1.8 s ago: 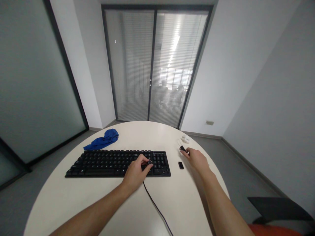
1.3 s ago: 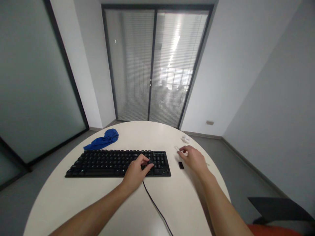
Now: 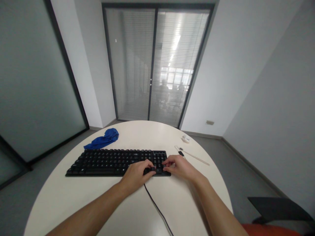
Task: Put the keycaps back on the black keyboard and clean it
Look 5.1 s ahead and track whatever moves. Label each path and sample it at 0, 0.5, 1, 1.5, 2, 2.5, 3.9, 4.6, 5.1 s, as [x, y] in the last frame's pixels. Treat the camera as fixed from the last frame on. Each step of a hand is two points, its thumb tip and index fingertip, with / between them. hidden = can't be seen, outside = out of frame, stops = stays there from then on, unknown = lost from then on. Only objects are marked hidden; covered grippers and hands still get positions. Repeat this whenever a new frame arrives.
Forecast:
small black keycap: [153, 169] [153, 170] [154, 169] [154, 170] [154, 169] [155, 168] [165, 170] stops
left hand: [154, 172]/[154, 169] [154, 173]/[155, 170] [154, 173]/[155, 170] [154, 173]/[156, 170] [153, 172]/[154, 166] [153, 171]/[153, 165] [153, 174]/[156, 171] [158, 182]/[166, 170] [161, 182]/[166, 171]
right hand: [165, 169]/[162, 166] [165, 167]/[163, 165] [165, 167]/[165, 169] [167, 168]/[167, 170] [162, 169]/[162, 167] [159, 170]/[156, 166] [168, 173]/[167, 172] stops

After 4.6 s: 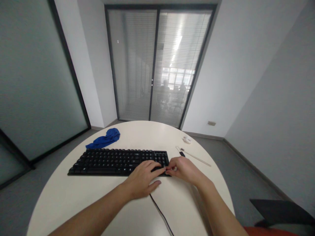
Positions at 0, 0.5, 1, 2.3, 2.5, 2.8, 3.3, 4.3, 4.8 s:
long black keycap: hidden hidden [182, 165] [172, 165] [171, 165] [170, 165] [170, 165] [169, 187] [175, 166]
left hand: [159, 182]/[167, 170] [162, 182]/[166, 172] [158, 179]/[165, 171] [153, 173]/[158, 167] stops
right hand: [168, 171]/[167, 172] [167, 172]/[166, 172] [182, 153]/[182, 155] [173, 165]/[168, 162] [171, 165]/[168, 162] [168, 165]/[168, 163] [168, 165]/[167, 163] [174, 190]/[168, 182] [176, 167]/[176, 170]

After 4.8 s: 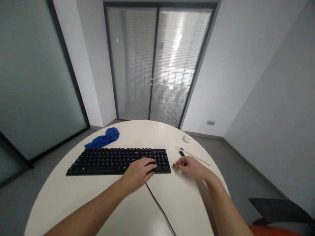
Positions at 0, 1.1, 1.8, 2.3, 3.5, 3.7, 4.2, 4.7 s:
long black keycap: [175, 165] [175, 160] [171, 162] [170, 162] [169, 166] stops
right hand: [176, 166]/[176, 169] [176, 162]/[172, 159] [173, 165]/[172, 163] [170, 166]/[171, 164] [169, 170]/[169, 165] [169, 170]/[169, 167] stops

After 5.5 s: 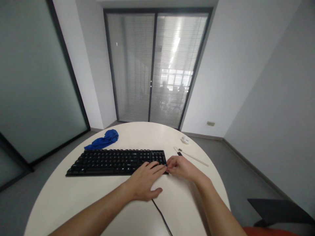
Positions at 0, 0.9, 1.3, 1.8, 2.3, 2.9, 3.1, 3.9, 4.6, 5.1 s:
black keyboard: [118, 163] [118, 163] [119, 163] [139, 162] [141, 160] [144, 162] [146, 165] [144, 158] [148, 158] [148, 158]
blue cloth: [104, 140] [104, 140] [104, 140] [104, 140] [104, 140] [103, 138] [105, 137] [109, 140] [124, 151] [123, 151]
left hand: [161, 191]/[168, 169] [142, 160]/[141, 150] [132, 155]/[127, 150] [146, 153]/[143, 146] unknown
right hand: [168, 170]/[168, 172] [180, 155]/[182, 149] [185, 153]/[183, 150] [167, 160]/[166, 151] [165, 164]/[164, 153] [169, 166]/[168, 154] [172, 167]/[170, 155] [167, 162]/[165, 151] [133, 154]/[136, 150] [135, 158]/[132, 146]

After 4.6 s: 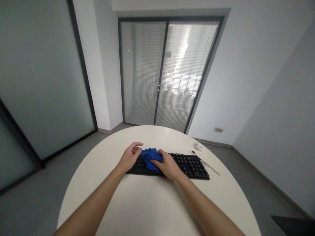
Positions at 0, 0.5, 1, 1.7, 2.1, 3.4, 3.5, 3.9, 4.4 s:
blue cloth: [152, 158] [147, 157] [126, 149] [138, 155] [151, 155] [147, 148] [147, 150] [148, 152] [140, 155]
right hand: [152, 159]/[153, 155] [152, 163]/[149, 151] [131, 156]/[126, 147] [139, 160]/[134, 152] [151, 161]/[147, 153] [148, 152]/[147, 146] [139, 153]/[139, 147] [137, 157]/[139, 150] [130, 163]/[127, 161]

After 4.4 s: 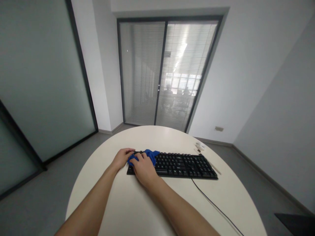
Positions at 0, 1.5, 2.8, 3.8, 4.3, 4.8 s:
blue cloth: [145, 156] [151, 158] [152, 155] stops
left hand: [134, 152]/[136, 151] [138, 154]/[136, 151] [138, 158]/[135, 148] [139, 163]/[140, 162] [138, 162]/[140, 163] [140, 163]/[140, 167]
right hand: [134, 164]/[130, 162] [153, 166]/[147, 158] [152, 162]/[150, 154] stops

